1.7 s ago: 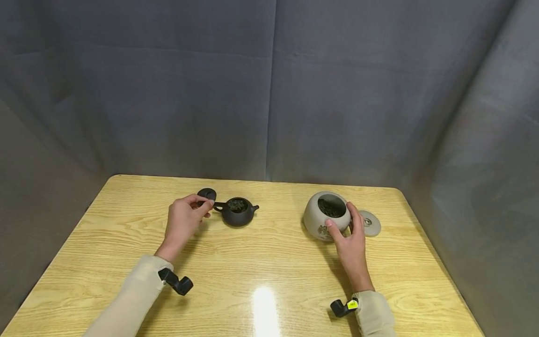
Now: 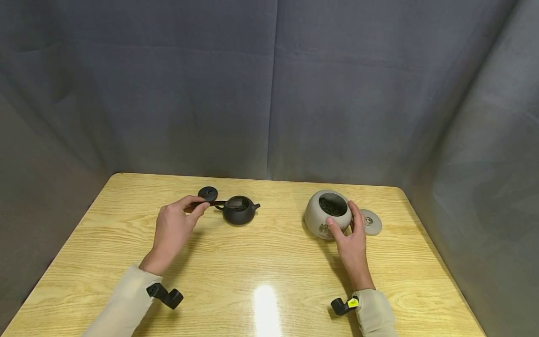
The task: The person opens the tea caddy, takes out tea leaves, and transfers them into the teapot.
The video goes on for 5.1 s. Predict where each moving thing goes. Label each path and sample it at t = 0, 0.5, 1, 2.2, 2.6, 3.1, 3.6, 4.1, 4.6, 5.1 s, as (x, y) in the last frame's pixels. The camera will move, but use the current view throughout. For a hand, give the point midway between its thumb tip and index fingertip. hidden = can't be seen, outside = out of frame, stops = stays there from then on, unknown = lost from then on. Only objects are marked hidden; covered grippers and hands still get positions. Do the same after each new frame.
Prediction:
black-handled tea spoon: hidden (187, 201) (163, 201) (163, 214) (160, 219) (161, 220) (161, 220) (161, 220) hidden hidden

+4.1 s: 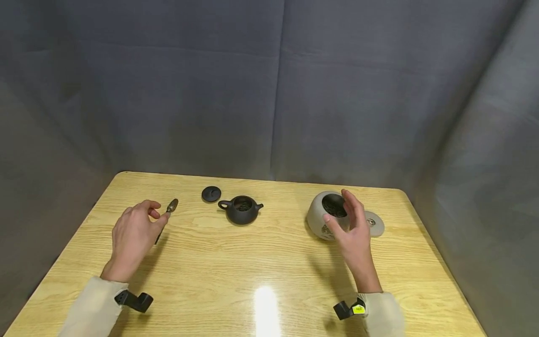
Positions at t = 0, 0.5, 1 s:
left hand: (172, 208) (192, 198) (207, 193)
right hand: (332, 201) (291, 198) (267, 198)

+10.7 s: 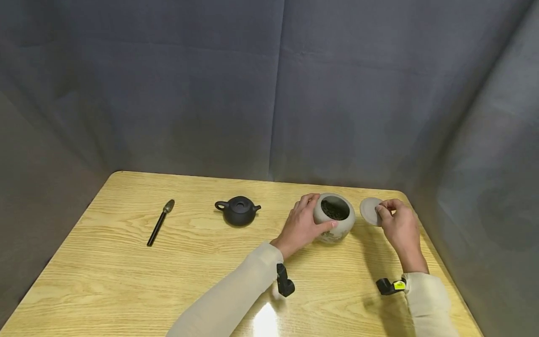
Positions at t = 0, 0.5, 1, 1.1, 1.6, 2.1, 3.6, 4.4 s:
round grey tea caddy lid: (373, 212) (345, 204) (333, 207) stops
right hand: (374, 204) (349, 197) (336, 198) stops

